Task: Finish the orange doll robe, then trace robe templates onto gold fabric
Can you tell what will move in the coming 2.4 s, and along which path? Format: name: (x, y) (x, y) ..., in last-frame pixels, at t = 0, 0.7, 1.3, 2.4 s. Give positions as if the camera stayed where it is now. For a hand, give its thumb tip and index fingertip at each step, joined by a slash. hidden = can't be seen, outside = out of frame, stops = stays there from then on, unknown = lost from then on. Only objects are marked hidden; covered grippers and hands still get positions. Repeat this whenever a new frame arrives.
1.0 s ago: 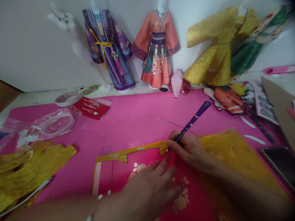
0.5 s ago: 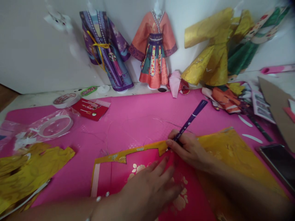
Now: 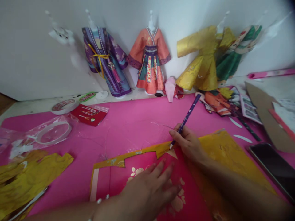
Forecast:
purple patterned pencil: (185, 121) (189, 118) (195, 190) (192, 187)
left hand: (161, 214)/(179, 187) (153, 216)/(174, 185) (138, 218)/(172, 178) outside/(179, 176)
right hand: (170, 130)/(175, 135) (174, 126)/(172, 128) (179, 190)/(175, 166) (182, 182)/(175, 164)

